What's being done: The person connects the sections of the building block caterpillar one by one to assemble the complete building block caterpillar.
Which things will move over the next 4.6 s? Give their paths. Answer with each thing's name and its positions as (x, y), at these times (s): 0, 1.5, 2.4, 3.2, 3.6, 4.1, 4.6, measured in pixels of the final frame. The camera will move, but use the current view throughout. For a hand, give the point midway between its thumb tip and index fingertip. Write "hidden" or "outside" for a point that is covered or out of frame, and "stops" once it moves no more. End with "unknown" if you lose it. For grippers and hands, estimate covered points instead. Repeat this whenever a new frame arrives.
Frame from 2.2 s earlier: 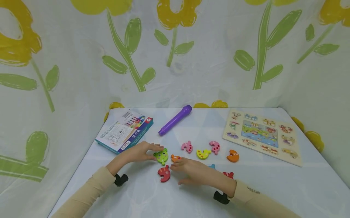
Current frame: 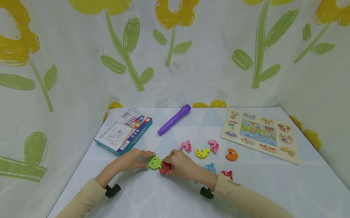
orange dotted caterpillar block: hidden hidden (176, 161) (175, 164) (175, 165) stops
left hand: (150, 163) (150, 163) (157, 164) stops
right hand: (163, 169) (163, 169) (176, 164) (174, 167) (172, 168) stops

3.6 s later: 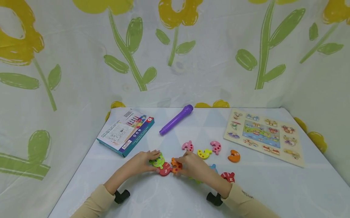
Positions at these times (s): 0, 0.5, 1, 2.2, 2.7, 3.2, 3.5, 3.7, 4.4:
green caterpillar head block: (157, 160) (158, 160) (158, 160) (159, 160) (163, 158) (168, 156) stops
left hand: (159, 164) (160, 164) (160, 164) (161, 165) (165, 163) (168, 161) stops
right hand: (174, 168) (173, 169) (173, 170) (182, 166) (190, 157) (190, 151) unknown

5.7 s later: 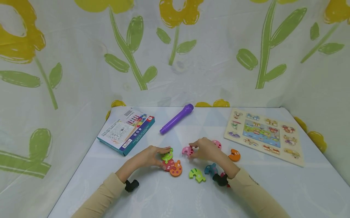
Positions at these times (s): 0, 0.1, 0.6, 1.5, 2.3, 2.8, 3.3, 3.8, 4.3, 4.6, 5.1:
light pink dotted caterpillar block: (188, 151) (187, 152) (183, 157) (180, 158) (180, 160) stops
right hand: (188, 153) (187, 154) (183, 158) (180, 160) (181, 160) (189, 158) (203, 155) (207, 158) (205, 157) (205, 157) (198, 169)

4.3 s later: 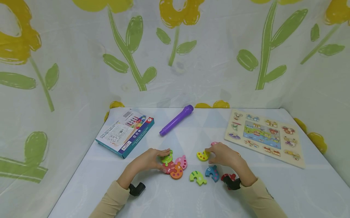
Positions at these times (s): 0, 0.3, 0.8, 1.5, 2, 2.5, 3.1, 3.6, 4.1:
green striped caterpillar block: (198, 177) (198, 177) (198, 177) (197, 177) (195, 171) (189, 158) stops
right hand: (206, 159) (206, 159) (199, 171) (196, 181) (195, 174) (189, 161) (187, 161) stops

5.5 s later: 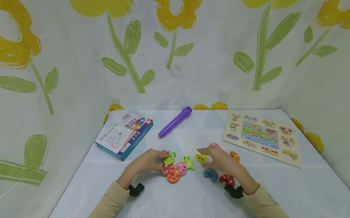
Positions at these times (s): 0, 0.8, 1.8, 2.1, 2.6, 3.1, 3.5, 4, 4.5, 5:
red caterpillar block: (167, 168) (168, 170) (168, 172) (168, 173) (169, 174) stops
blue caterpillar block: (211, 174) (211, 174) (211, 175) (209, 174) (206, 173) (201, 170) (199, 167) (197, 166) (196, 167) (195, 168)
right hand: (198, 160) (203, 158) (209, 176) (207, 177) (203, 176) (198, 171) (197, 167) (194, 168) (193, 169) (198, 163)

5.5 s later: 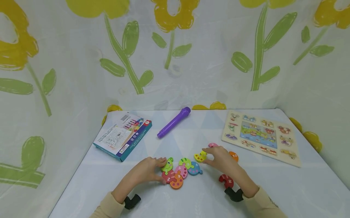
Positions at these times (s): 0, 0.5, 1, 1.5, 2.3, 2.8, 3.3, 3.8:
yellow dotted caterpillar block: (200, 157) (200, 158) (200, 157) (200, 157) (203, 163) (204, 169) (203, 173) (201, 174)
right hand: (201, 158) (201, 159) (200, 160) (200, 159) (204, 164) (204, 168) (203, 173) (202, 173)

